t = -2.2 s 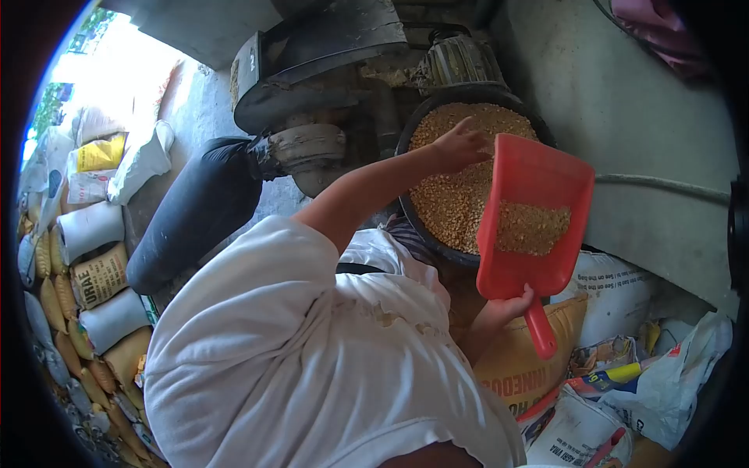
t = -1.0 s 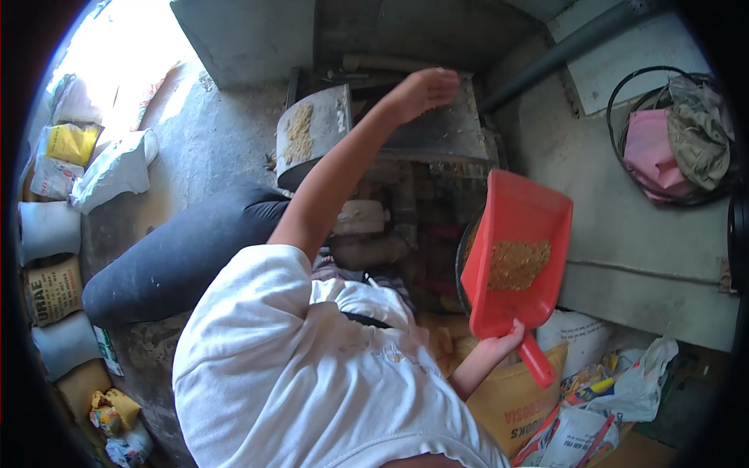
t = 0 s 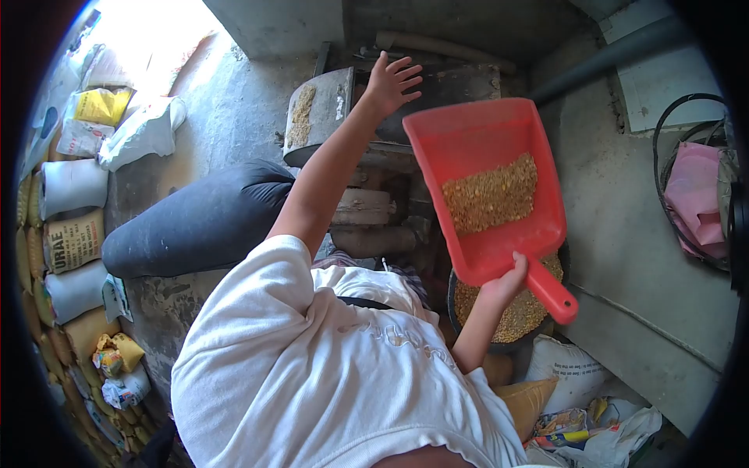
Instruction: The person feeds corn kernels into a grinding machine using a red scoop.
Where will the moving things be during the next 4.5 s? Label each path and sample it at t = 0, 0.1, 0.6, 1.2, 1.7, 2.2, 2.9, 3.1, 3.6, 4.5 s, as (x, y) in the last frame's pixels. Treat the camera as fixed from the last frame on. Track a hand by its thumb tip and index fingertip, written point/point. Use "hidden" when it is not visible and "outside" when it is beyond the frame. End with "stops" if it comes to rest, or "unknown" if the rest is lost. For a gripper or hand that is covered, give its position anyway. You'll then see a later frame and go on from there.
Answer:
red plastic scoop: (491, 194) (484, 178) (484, 152) (480, 161) (489, 163) (492, 170) (489, 171) (485, 166) stops
left hand: (384, 52)/(410, 60) (384, 54)/(411, 61) (349, 56)/(382, 53) (399, 100)/(420, 104) (444, 181)/(439, 163) (445, 182)/(443, 171) (443, 183)/(441, 175) (439, 177)/(438, 170) stops
right hand: (519, 251)/(522, 244) (514, 232)/(518, 228) (515, 201)/(525, 198) (512, 207)/(522, 203) (506, 205)/(525, 203) (502, 207)/(537, 207) (504, 201)/(528, 209) (501, 194)/(525, 204) stops

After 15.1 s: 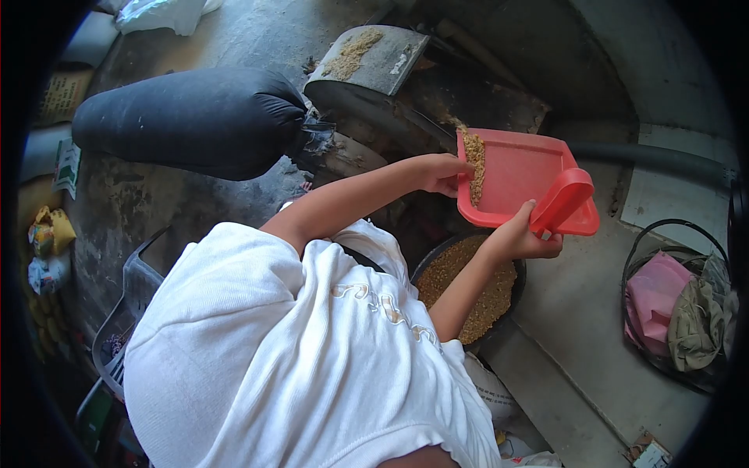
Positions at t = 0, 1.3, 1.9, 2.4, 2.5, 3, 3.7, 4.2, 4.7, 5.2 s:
red plastic scoop: (525, 183) (530, 174) (532, 171) (530, 171) (531, 172) (529, 172) (532, 179) (540, 177) (543, 175) (543, 184)
left hand: (474, 171)/(476, 175) (477, 167)/(480, 170) (479, 164)/(482, 168) (477, 164)/(479, 169) (477, 165)/(479, 170) (478, 167)/(479, 172) (480, 173)/(480, 182) (488, 178)/(491, 188) (492, 175)/(495, 185) (490, 177)/(490, 189)
right hand: (534, 203)/(552, 223) (538, 192)/(556, 211) (541, 187)/(561, 205) (542, 186)/(559, 206) (542, 187)/(559, 206) (543, 187)/(559, 207) (542, 189)/(560, 209) (544, 185)/(565, 206) (547, 179)/(565, 201) (546, 189)/(565, 209)

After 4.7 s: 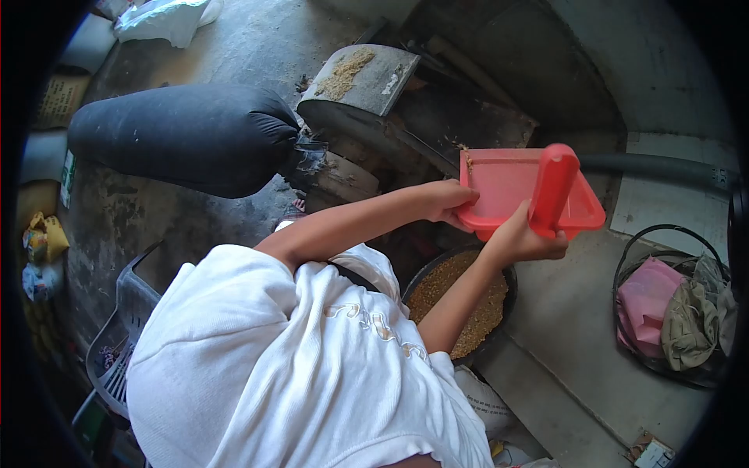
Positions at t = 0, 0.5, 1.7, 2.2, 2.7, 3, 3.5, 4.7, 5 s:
red plastic scoop: (530, 193) (530, 201) (520, 214) (484, 268) (451, 349) (435, 377) (435, 375) (447, 368) (442, 373)
left hand: (481, 195)/(484, 204) (479, 196)/(480, 208) (466, 202)/(469, 208) (428, 234)/(427, 240) (337, 188)/(345, 184) (316, 189)/(319, 183) (369, 266)/(373, 251) (431, 300)/(443, 289) (422, 284)/(444, 282)
right hand: (534, 197)/(552, 218) (533, 207)/(552, 226) (520, 218)/(541, 238) (496, 290)/(507, 312) (455, 393)/(455, 399) (434, 403)/(432, 414) (436, 383)/(441, 395) (441, 383)/(446, 390) (434, 393)/(439, 404)

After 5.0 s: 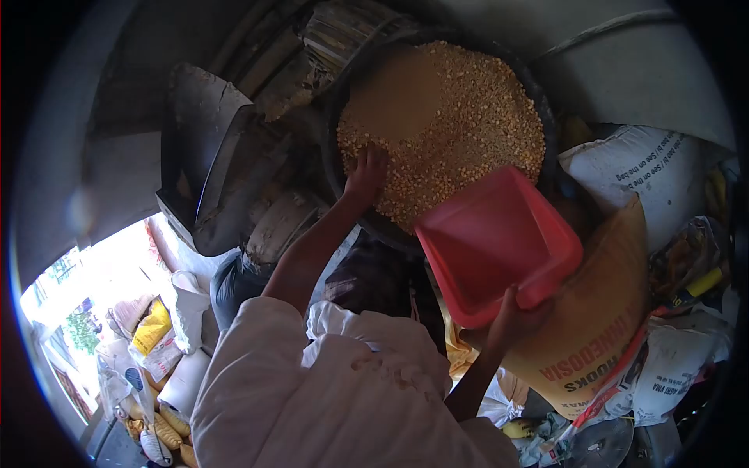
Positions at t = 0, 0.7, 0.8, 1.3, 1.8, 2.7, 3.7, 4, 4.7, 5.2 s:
red plastic scoop: (496, 246) (503, 256) (503, 254) (509, 249) (499, 218) (494, 216) (491, 220) (496, 220) (491, 222) (482, 222)
left hand: (376, 189)/(383, 157) (493, 90)/(495, 71) (489, 120)/(496, 101) (468, 81)/(467, 59) (426, 96)/(418, 83) (466, 158)/(459, 144) (479, 155)/(475, 142) (462, 172)/(459, 158) (407, 195)/(404, 172) (395, 223)/(393, 187)
right hand: (514, 284)/(545, 284) (519, 304)/(546, 311) (519, 301)/(546, 307) (527, 299)/(547, 307) (519, 257)/(534, 266) (500, 243)/(520, 246) (484, 247)/(509, 246) (498, 247)/(509, 245) (512, 271)/(524, 258) (523, 280)/(527, 257)

